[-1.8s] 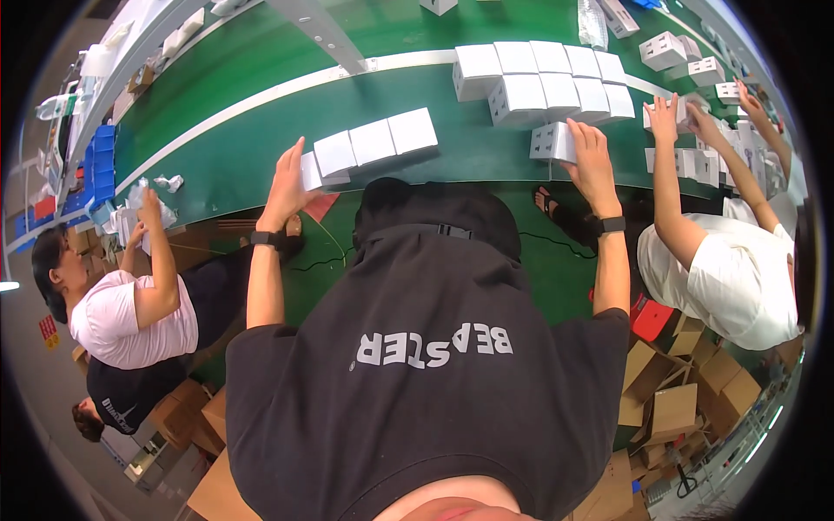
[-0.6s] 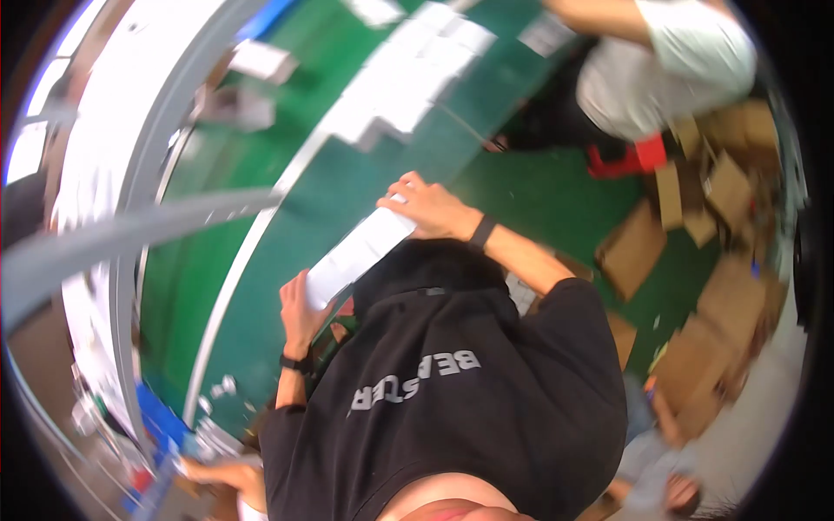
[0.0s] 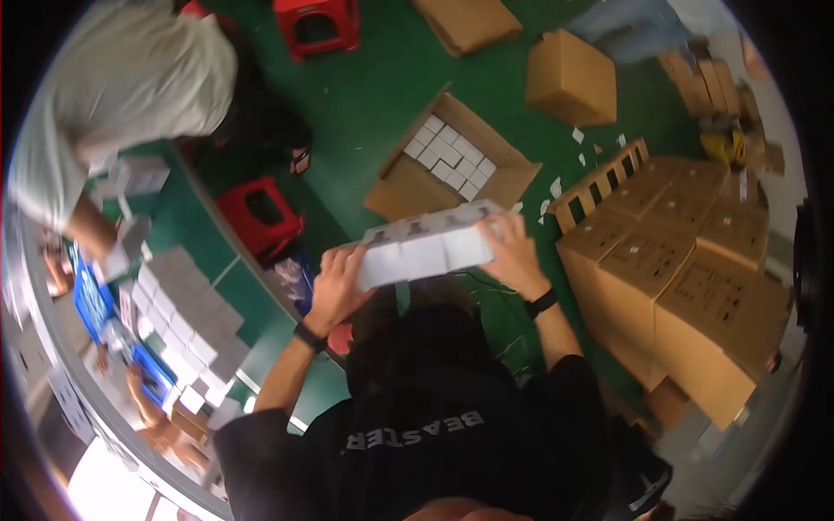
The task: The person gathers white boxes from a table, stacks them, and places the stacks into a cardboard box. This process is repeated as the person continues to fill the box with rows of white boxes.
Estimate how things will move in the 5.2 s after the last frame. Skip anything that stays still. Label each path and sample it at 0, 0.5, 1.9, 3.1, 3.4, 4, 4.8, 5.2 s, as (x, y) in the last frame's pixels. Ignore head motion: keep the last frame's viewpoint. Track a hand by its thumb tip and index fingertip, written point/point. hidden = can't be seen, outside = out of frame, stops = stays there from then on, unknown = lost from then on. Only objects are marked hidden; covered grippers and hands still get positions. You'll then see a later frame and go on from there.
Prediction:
row of white boxes: (427, 247) (444, 187) (431, 182) stops
row of white boxes: (202, 306) (202, 306) hidden (198, 282) (226, 295) (313, 383) (296, 386) (292, 383)
left hand: (366, 287)/(361, 248) (402, 195)/(410, 165) (403, 193)/(408, 183) (226, 309)/(225, 320) (258, 326)/(253, 336) (349, 407)/(342, 416) (337, 403)/(310, 421) (322, 416)/(292, 420)
right hand: (479, 253)/(474, 220) (473, 209)/(480, 181) (434, 222)/(440, 210) (182, 247)/(153, 242) (211, 263)/(180, 255) (264, 359)/(232, 371) (273, 345)/(253, 371) (293, 339)/(260, 352)

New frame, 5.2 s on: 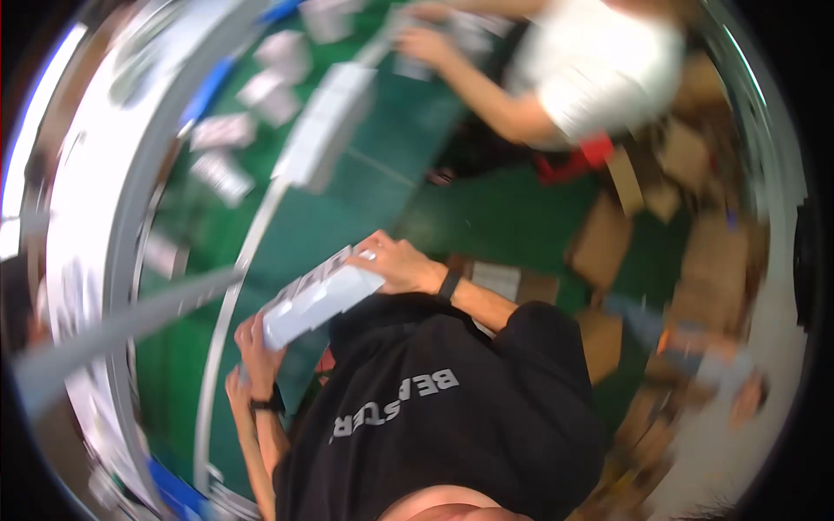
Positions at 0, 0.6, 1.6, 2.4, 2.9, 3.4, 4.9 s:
row of white boxes: (319, 297) (504, 339) (475, 304) (475, 304) (461, 299) (487, 309) hidden
left hand: (286, 338)/(265, 312) (475, 306)/(502, 293) (469, 274)/(487, 276) (468, 275)/(486, 280) (458, 273)/(476, 279) (468, 287)/(476, 284) (230, 208)/(194, 202)
right hand: (379, 283)/(352, 256) (506, 374)/(527, 359) (460, 334)/(475, 327) (461, 339)/(475, 331) (443, 329)/(459, 323) (479, 324)/(484, 329) (332, 166)/(315, 143)

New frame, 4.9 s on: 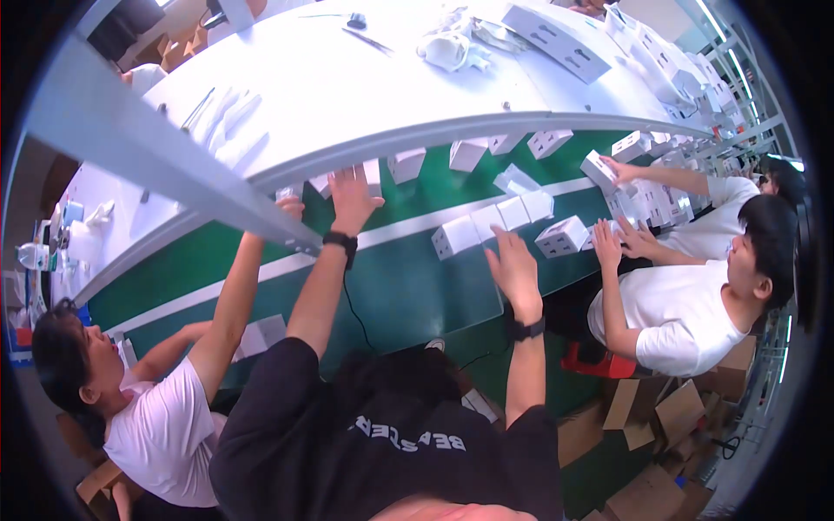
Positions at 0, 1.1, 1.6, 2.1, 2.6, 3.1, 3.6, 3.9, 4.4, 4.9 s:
row of white boxes: (354, 180) (379, 265) (353, 321) (354, 321) (354, 325) (336, 332) (336, 333) (336, 335) (459, 420) (476, 450)
pair of white boxes: (258, 336) (258, 336) (258, 336) (250, 335) (257, 335) (297, 349) hidden hidden hidden hidden
left hand: (381, 197)/(361, 163) (371, 291)/(352, 255) (305, 354)/(272, 313) (258, 353)/(236, 317) (268, 349)/(245, 323) (315, 363)/(290, 329) (303, 372)/(288, 329) (291, 354)/(290, 320) (425, 374)/(465, 375) (478, 423)/(496, 428)
right hand: (490, 253)/(495, 227) (420, 257)/(396, 233) (391, 330)/(364, 292) (386, 331)/(360, 294) (389, 334)/(363, 295) (395, 329)/(366, 290) (387, 333)/(364, 298) (386, 333)/(377, 310) (446, 450)/(473, 442) (451, 463)/(469, 468)

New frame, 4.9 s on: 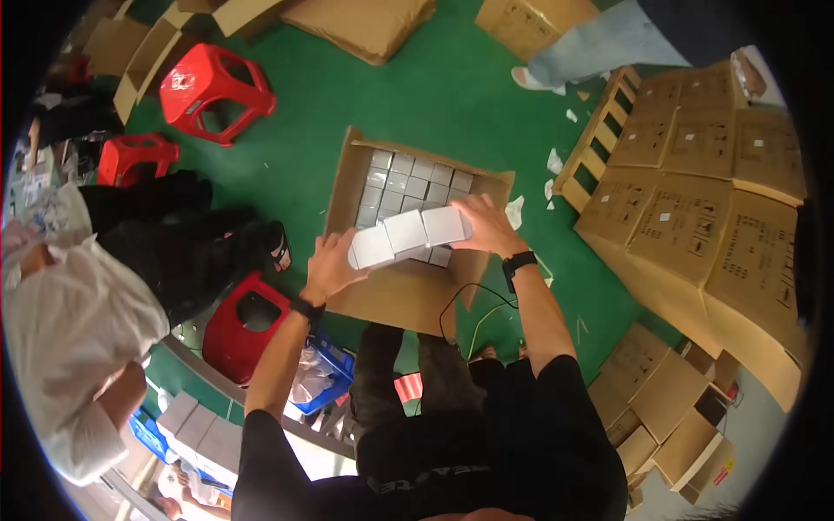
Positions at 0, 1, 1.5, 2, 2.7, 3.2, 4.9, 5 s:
row of white boxes: (408, 234) (424, 168) stops
row of white boxes: (215, 432) (215, 432) (215, 432) (215, 432) (215, 432) (207, 420) (298, 463) (298, 463)
left hand: (363, 272)/(355, 230) (383, 168)/(390, 142) (394, 295)/(388, 275) (383, 312)/(381, 296) (333, 436)/(339, 432) (264, 444)/(260, 463) (337, 481)/(306, 485) (335, 482)/(303, 485)
right hand: (458, 244)/(451, 205) (456, 188)/(465, 165) (418, 190)/(414, 181) (396, 222)/(395, 218) (357, 365)/(348, 364) (167, 398)/(154, 413) (292, 440)/(266, 448) (296, 441)/(268, 447)

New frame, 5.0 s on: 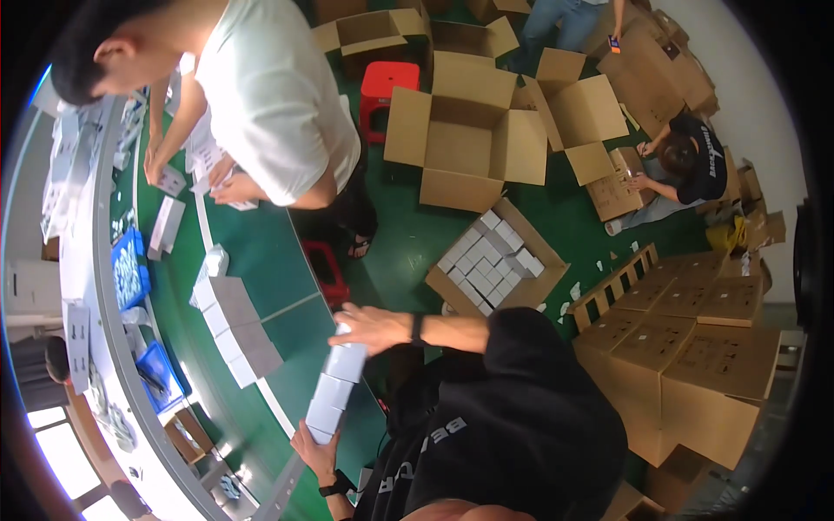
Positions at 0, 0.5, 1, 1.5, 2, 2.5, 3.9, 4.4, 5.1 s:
row of white boxes: (336, 380) (467, 301) (502, 262) (496, 261) (501, 258) (501, 249) stops
row of white boxes: (237, 330) (237, 330) hidden hidden hidden hidden (241, 338) (247, 337) (223, 409)
left hand: (335, 429)/(299, 417) (416, 314)/(428, 273) (472, 247)/(490, 230) (469, 249)/(485, 234) (473, 241)/(491, 232) (477, 277)/(482, 265) (297, 390)/(268, 403) (287, 367)/(247, 376) (278, 448)/(243, 459)
right hand: (361, 354)/(334, 344) (500, 325)/(508, 297) (520, 293)/(535, 275) (510, 290)/(523, 274) (509, 286)/(530, 271) (470, 287)/(475, 281) (238, 269)/(203, 279) (248, 287)/(217, 303) (214, 353)/(186, 373)

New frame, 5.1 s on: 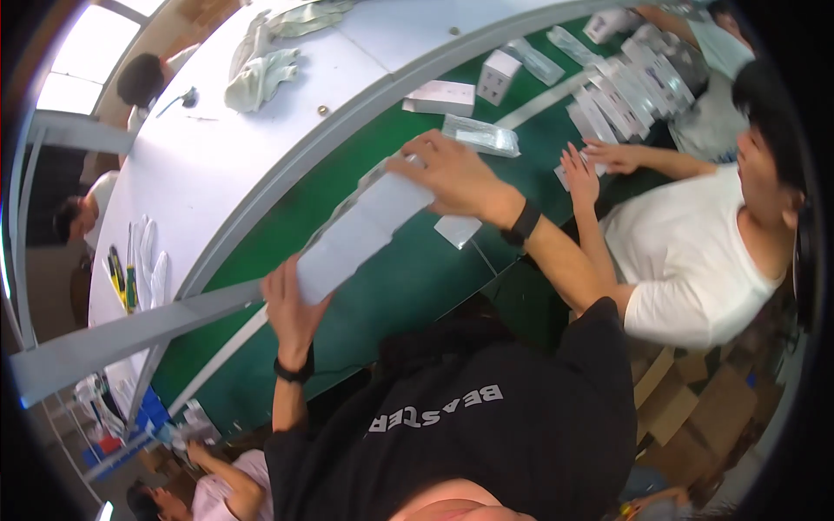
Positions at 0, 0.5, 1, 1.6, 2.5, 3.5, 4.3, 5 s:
row of white boxes: (361, 228) (466, 363) (524, 428) (518, 410) (518, 374) hidden hidden hidden
small white box: (457, 228) (457, 228) (457, 228) (457, 228) (457, 228) (457, 228) (343, 303) (349, 296)
small white box: (498, 76) (498, 76) (498, 76) (498, 76) (498, 76) (498, 76) (421, 129) (389, 227)
left hand: (324, 289)/(294, 257) (348, 348)/(376, 323) (509, 391)/(536, 397) (524, 391)/(537, 402) (521, 358)/(532, 362) (480, 231)/(443, 189) (362, 317)/(336, 294) (359, 314)/(336, 288)
right hand: (428, 198)/(393, 167) (488, 394)/(501, 383) (493, 448)/(516, 449) (483, 418)/(498, 425) (475, 368)/(485, 370) (506, 223)/(517, 192) (428, 119)/(410, 104) (410, 235)/(372, 212)

